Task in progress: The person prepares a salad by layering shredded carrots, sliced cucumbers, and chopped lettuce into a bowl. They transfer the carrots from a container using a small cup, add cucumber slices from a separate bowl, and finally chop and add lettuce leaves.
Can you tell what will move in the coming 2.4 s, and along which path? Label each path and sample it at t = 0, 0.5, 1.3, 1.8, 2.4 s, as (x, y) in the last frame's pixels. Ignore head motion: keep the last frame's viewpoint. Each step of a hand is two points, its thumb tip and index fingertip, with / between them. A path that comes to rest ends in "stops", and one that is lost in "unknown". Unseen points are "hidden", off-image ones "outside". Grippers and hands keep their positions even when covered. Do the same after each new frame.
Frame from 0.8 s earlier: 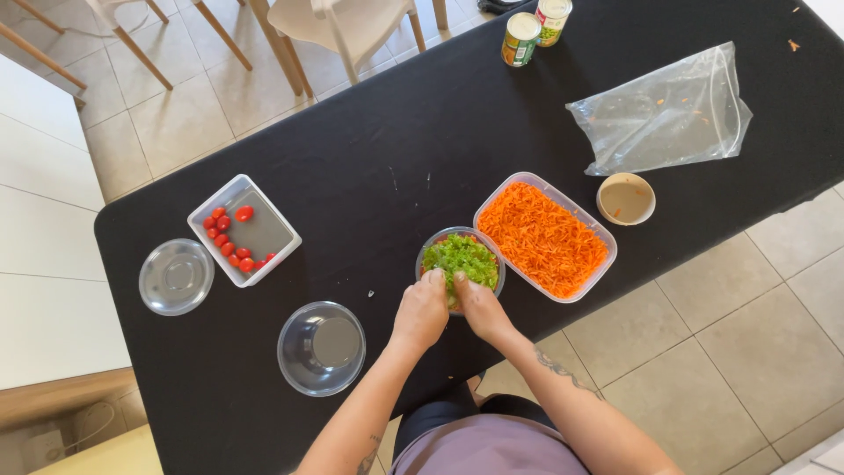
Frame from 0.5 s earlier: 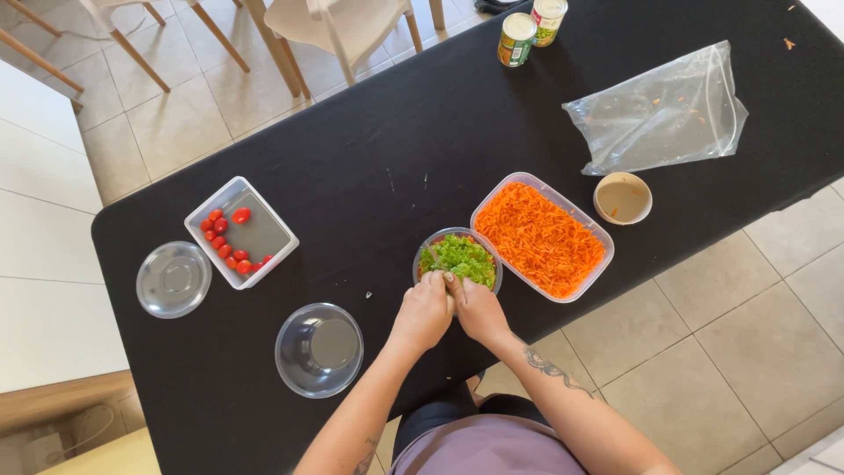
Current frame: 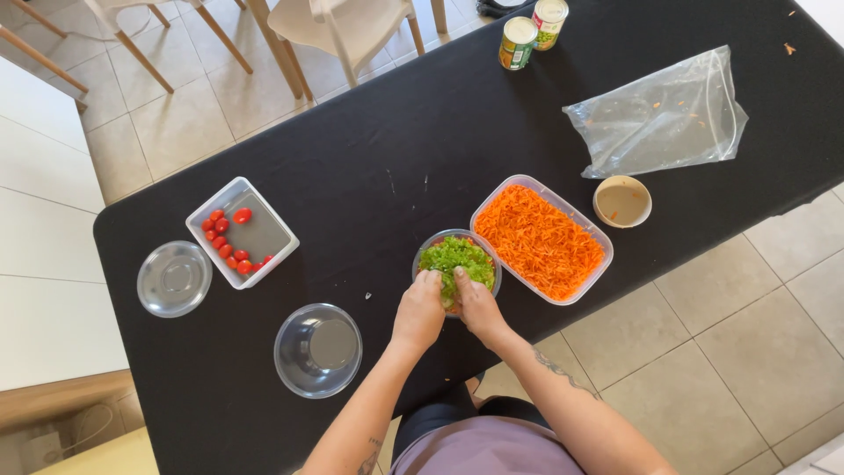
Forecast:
left hand: (432, 293)/(438, 286) (435, 286)/(441, 287) (444, 286)/(445, 297) (447, 277)/(441, 303) (444, 273)/(446, 294)
right hand: (457, 263)/(461, 306) (447, 269)/(456, 310) (444, 279)/(454, 304) (453, 270)/(457, 303) (449, 271)/(451, 302)

